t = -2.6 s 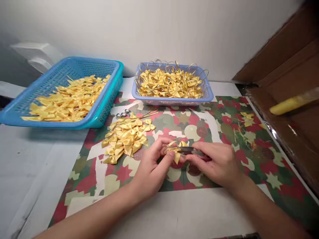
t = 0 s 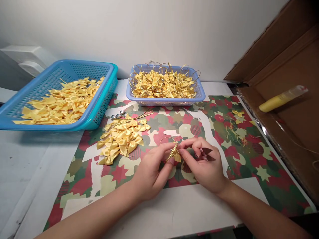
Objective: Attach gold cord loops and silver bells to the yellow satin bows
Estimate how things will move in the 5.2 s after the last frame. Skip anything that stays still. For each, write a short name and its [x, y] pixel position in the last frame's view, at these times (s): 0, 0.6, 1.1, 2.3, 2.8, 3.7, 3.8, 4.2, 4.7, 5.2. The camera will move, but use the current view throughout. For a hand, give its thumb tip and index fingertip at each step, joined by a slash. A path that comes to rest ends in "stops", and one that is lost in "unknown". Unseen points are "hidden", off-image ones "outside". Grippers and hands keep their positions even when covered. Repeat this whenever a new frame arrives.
pink-handled thread snips: [204, 154] [200, 164] [215, 163] [192, 154] [192, 155] [191, 156] [191, 156] [191, 157] [200, 149] [200, 176]
yellow satin bow with cord loop and bell: [175, 153] [172, 157] [171, 156] [170, 157] [170, 157] [170, 158] [170, 158] [172, 159] [172, 155] [173, 158]
left hand: [173, 160]/[178, 148] [172, 156]/[177, 150] [168, 155]/[175, 147] [168, 156]/[177, 151] [167, 155]/[178, 149] [167, 156]/[176, 152] [168, 157]/[176, 152] [168, 157]/[179, 153] [168, 155]/[173, 149] [171, 157]/[176, 152]
right hand: [183, 149]/[200, 159] [181, 155]/[195, 168] [192, 153]/[207, 162] [184, 157]/[195, 161] [185, 157]/[195, 161] [184, 157]/[195, 162] [184, 157]/[194, 162] [182, 157]/[195, 163] [193, 155]/[192, 151] [185, 164]/[175, 163]

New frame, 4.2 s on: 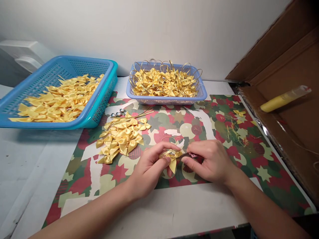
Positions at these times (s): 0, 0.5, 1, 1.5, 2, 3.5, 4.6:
pink-handled thread snips: [192, 157] [202, 149] [202, 177] [198, 174] [199, 175] [190, 151] [189, 152]
yellow satin bow with cord loop and bell: [172, 159] [173, 154] [175, 158] [175, 158] [175, 159] [171, 151] [171, 151]
left hand: [169, 156]/[180, 153] [169, 154]/[174, 149] [172, 156]/[177, 152] [172, 159]/[180, 155] [171, 159]/[180, 154] [168, 155]/[172, 148] [167, 157]/[173, 145]
right hand: [183, 156]/[196, 163] [195, 155]/[193, 151] [186, 164]/[176, 163] [181, 160]/[180, 164] [183, 162]/[185, 167] [181, 153]/[186, 150] [181, 152]/[186, 154]

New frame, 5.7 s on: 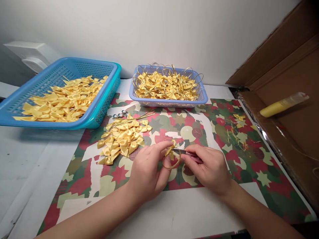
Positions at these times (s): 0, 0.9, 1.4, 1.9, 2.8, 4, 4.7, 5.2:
pink-handled thread snips: [189, 155] [197, 158] [201, 157] [196, 135] stops
yellow satin bow with cord loop and bell: [171, 153] [176, 160] [174, 158] [172, 158] [179, 156] [214, 154] [191, 95] [158, 88]
left hand: [167, 158]/[173, 145] [173, 165]/[180, 152] [168, 156]/[172, 143] [169, 155]/[173, 150] [183, 160]/[181, 161] [182, 165]/[183, 169] [172, 161]/[177, 156] [171, 161]/[175, 159]
right hand: [183, 154]/[187, 157] [181, 158]/[180, 160] [181, 167]/[179, 156] [191, 135]/[194, 135] [184, 150]/[181, 153] [203, 138]/[205, 145] [193, 80]/[191, 89] [147, 77]/[150, 78]

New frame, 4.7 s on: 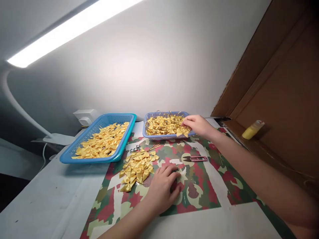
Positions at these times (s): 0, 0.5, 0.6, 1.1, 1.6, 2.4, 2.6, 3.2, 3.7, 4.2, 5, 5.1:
yellow satin bow with cord loop and bell: [183, 131] [162, 127] [161, 129] hidden hidden hidden hidden hidden hidden hidden hidden hidden
thin yellow thread: hidden hidden hidden [184, 186] [180, 178] [194, 169] [243, 169] [262, 154] [220, 142] [177, 147] [173, 167] [175, 166]
left hand: [178, 184]/[182, 179] [177, 185]/[180, 182] [175, 182]/[179, 180] [168, 179]/[171, 175] [168, 171]/[170, 174] [173, 171]/[171, 186] [176, 176]/[174, 174] [257, 188]/[237, 162] [189, 165]/[187, 150] [160, 171]/[177, 187] [174, 166]/[168, 180] [178, 171]/[171, 186]
right hand: [182, 122]/[182, 128] [155, 122]/[157, 121] [157, 120]/[158, 120] [183, 176]/[185, 177] [181, 177]/[185, 184] [208, 166]/[212, 171] [250, 150]/[250, 155] [281, 143]/[284, 150] [215, 138]/[216, 143] [173, 148]/[180, 149] [176, 163]/[169, 166] [175, 166]/[172, 167]

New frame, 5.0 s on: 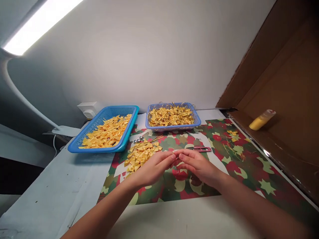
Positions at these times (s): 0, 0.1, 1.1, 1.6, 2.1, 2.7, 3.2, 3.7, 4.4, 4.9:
thin yellow thread: [176, 156] [178, 155] [182, 163] [183, 163] [179, 164] [179, 163] [179, 163] [176, 163] stops
left hand: [178, 155]/[171, 168] [181, 160]/[174, 173] [182, 163]/[185, 168] [182, 165]/[183, 169] [176, 159]/[175, 169] [178, 163]/[174, 176] [178, 161]/[177, 172] [173, 154]/[173, 161] [173, 158]/[174, 156] [170, 155]/[171, 155]
right hand: [179, 153]/[173, 155] [178, 155]/[175, 156] [184, 161]/[181, 166] [182, 163]/[182, 165] [182, 161]/[186, 167] [181, 163]/[184, 168] [180, 168]/[181, 167] [182, 164]/[183, 169] [179, 167]/[180, 168] [179, 169]/[180, 164]

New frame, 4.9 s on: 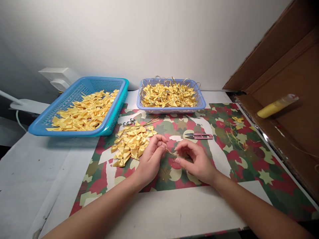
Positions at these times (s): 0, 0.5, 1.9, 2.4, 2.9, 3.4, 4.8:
thin yellow thread: [171, 152] [174, 155] [177, 154] [178, 160] [174, 159] [174, 158] [172, 151]
left hand: [165, 144]/[167, 143] [168, 144]/[170, 145] [174, 156]/[180, 143] [173, 152]/[169, 164] [170, 147]/[167, 159] stops
right hand: [175, 159]/[177, 154] [174, 155]/[175, 166] [178, 154]/[179, 164] [179, 156]/[179, 166] [180, 159]/[175, 166] [180, 159]/[176, 165] [174, 158]/[180, 153]

